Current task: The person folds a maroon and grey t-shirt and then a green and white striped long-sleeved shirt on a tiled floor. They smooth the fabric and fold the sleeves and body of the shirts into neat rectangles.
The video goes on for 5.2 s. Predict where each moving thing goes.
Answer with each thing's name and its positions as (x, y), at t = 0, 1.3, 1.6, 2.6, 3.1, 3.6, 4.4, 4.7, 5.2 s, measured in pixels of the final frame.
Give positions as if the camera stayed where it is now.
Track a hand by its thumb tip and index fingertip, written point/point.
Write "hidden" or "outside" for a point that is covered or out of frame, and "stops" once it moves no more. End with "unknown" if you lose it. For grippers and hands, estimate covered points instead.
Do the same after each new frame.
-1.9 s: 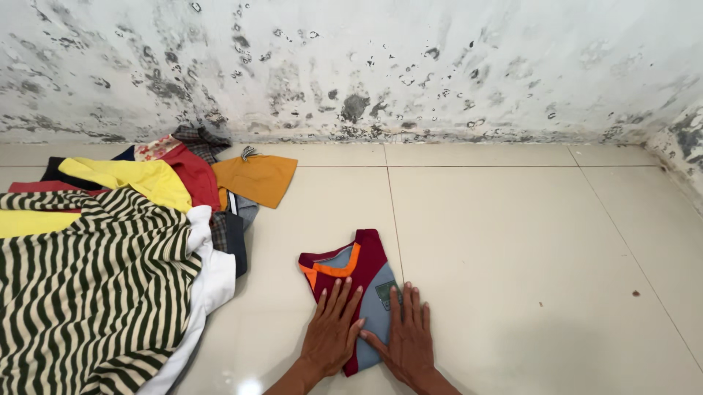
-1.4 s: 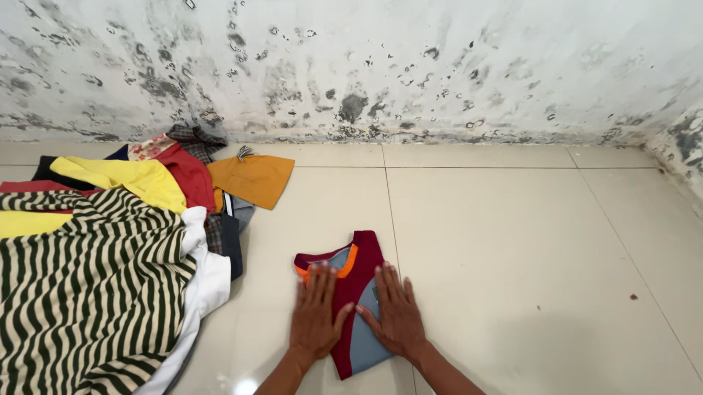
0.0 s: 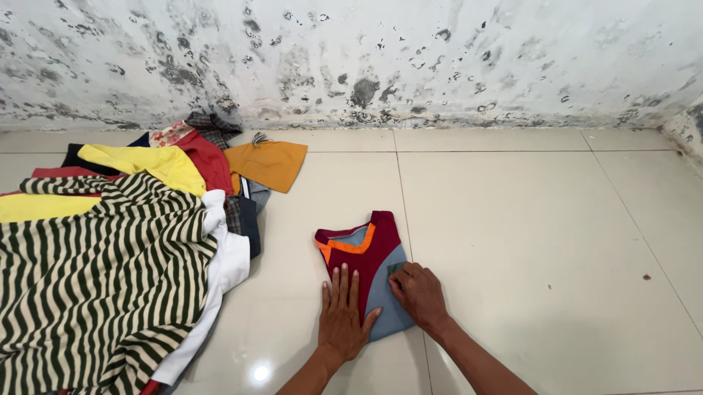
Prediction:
maroon and grey t-shirt: (368, 278) (368, 278) (368, 278) (368, 278) (368, 278) (368, 278) (388, 242) (415, 231) (485, 216)
left hand: (379, 308)/(352, 273) (377, 305)/(352, 267) (369, 283)/(351, 248) (358, 286)/(337, 256) (363, 270)/(353, 240) (347, 229)/(332, 202) (368, 282)/(348, 253) (399, 270)/(374, 240) (466, 257)/(444, 219)
right hand: (392, 284)/(395, 280) (426, 262)/(428, 258) (436, 264)/(443, 244) (384, 279)/(404, 246) (385, 266)/(400, 238) (370, 277)/(380, 248) (393, 266)/(400, 279) (424, 251)/(427, 258) (501, 236)/(504, 248)

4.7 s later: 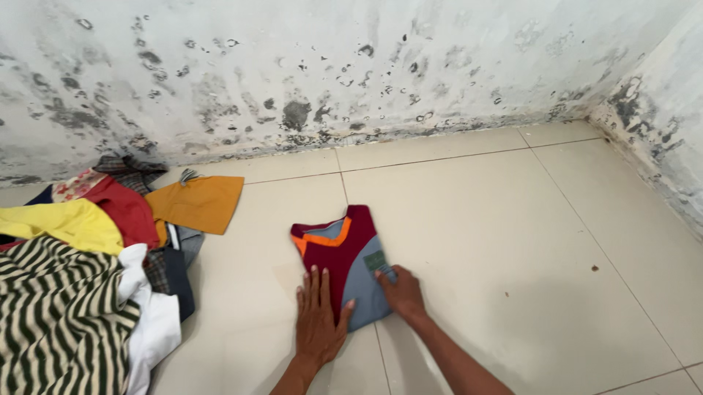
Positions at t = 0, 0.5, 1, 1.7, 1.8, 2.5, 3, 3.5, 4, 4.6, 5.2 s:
maroon and grey t-shirt: (347, 271) (425, 236) (459, 229) (467, 210) (474, 206) (478, 201) stops
left hand: (351, 301)/(323, 271) (419, 275)/(392, 238) (429, 302)/(408, 260) (427, 307)/(408, 265) stops
right hand: (377, 273)/(383, 279) (453, 244)/(458, 255) (428, 279)/(445, 245) (437, 247)/(448, 225) (445, 242)/(455, 220) (440, 248)/(458, 223) (447, 250)/(471, 228) (457, 243)/(473, 222) (475, 236)/(496, 221) (453, 244)/(476, 223) (451, 239)/(469, 220)

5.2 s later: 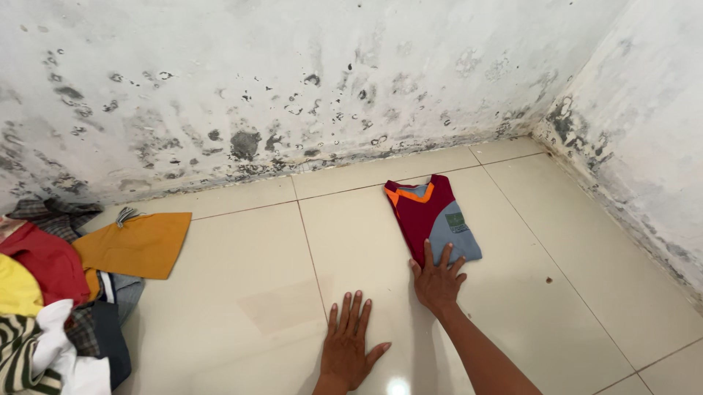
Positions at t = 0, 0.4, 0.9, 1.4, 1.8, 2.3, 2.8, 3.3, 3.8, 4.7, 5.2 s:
green and white striped shirt: (20, 357) (20, 357) (20, 357) (20, 357) (20, 357) (20, 357) outside outside outside outside (277, 340)
left hand: (390, 342)/(367, 299) (386, 349)/(366, 305) (366, 372)/(357, 324) outside/(217, 380) outside outside outside outside outside outside outside
right hand: (412, 264)/(427, 244) (414, 271)/(431, 247) (409, 296)/(426, 278) (399, 316)/(409, 292) (376, 325)/(388, 297) (381, 329)/(391, 304) (383, 331)/(392, 306) (384, 330)/(393, 305) (381, 325)/(390, 301) (266, 278)/(260, 267) (362, 218)/(348, 232)

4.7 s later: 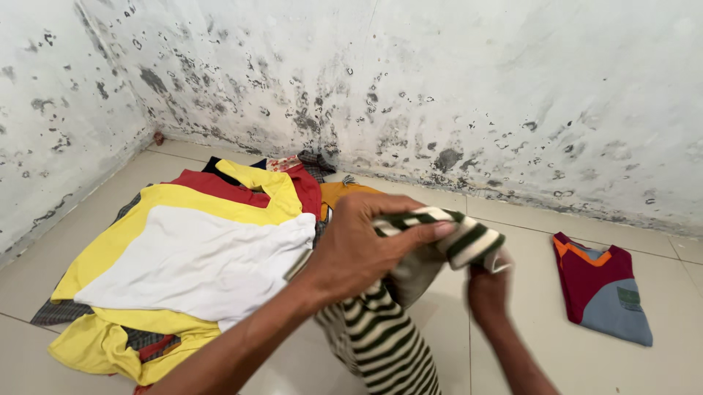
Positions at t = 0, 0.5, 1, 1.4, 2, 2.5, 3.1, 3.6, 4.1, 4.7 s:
green and white striped shirt: (384, 307) (482, 285) (464, 259) (416, 239) (439, 248) (463, 222) (462, 155) (482, 105) (450, 160) (430, 202)
left hand: (449, 239)/(446, 220) (367, 219)/(370, 205) (335, 170)/(341, 172) (319, 138)/(302, 173) (337, 173)/(332, 177) (394, 155)/(392, 162) outside/(384, 34) outside (375, 40)/(366, 55) (337, 92)/(322, 125)
right hand: (470, 249)/(466, 241) (624, 209)/(607, 215) (616, 213)/(622, 214) (592, 201)/(564, 221) (591, 175)/(563, 184) (626, 123)/(600, 145) (642, 43)/(618, 73) outside/(664, 14) (614, 33)/(600, 70) (595, 69)/(586, 106)

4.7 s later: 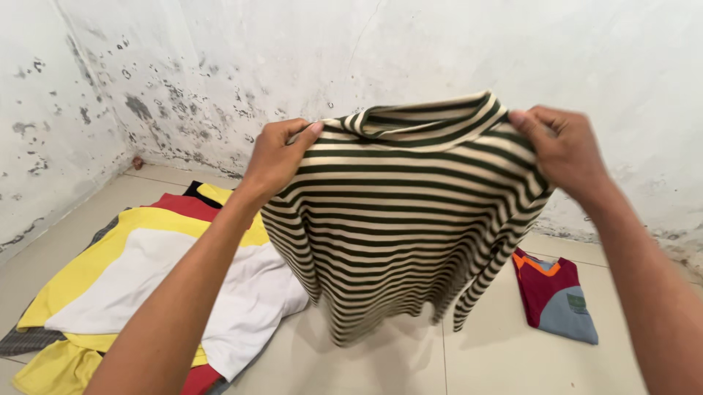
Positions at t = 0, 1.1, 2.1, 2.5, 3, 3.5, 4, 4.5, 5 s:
green and white striped shirt: (395, 214) (363, 245) (475, 270) (507, 272) (497, 261) (431, 221) (434, 230) (454, 221) (423, 221)
left hand: (319, 125)/(305, 152) (385, 138)/(414, 151) (427, 277)/(421, 263) (430, 233)/(419, 242) (416, 217)/(419, 227) (376, 121)/(377, 127) (356, 153)/(352, 144) (342, 147)/(345, 157) (347, 122)/(332, 127)
right hand: (514, 116)/(512, 143) (395, 235)/(391, 229) (511, 166)/(504, 173) (548, 159)/(541, 168) (576, 155)/(566, 158) (546, 171)/(541, 174) (559, 161)/(557, 166) (577, 153)/(580, 160) (536, 180)/(542, 183)

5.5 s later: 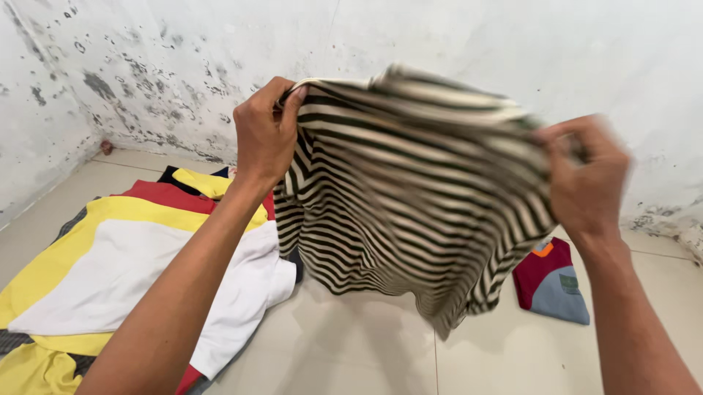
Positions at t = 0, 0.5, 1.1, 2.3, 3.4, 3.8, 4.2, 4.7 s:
green and white striped shirt: (406, 197) (397, 202) (375, 208) (380, 126) (375, 283) (372, 254) (385, 185) (354, 189)
left hand: (303, 85)/(296, 94) (302, 82)/(294, 91) (256, 71)/(257, 81) (251, 69)/(250, 64) (285, 352)/(293, 347) (298, 275)/(297, 276) (291, 139)/(290, 137) (212, 75)/(216, 72)
right hand: (548, 134)/(545, 142) (503, 162)/(510, 169) (469, 182)/(467, 186) (522, 140)/(517, 134) (448, 369)/(446, 364) (455, 294)/(456, 305) (497, 168)/(501, 168) (467, 157)/(472, 155)

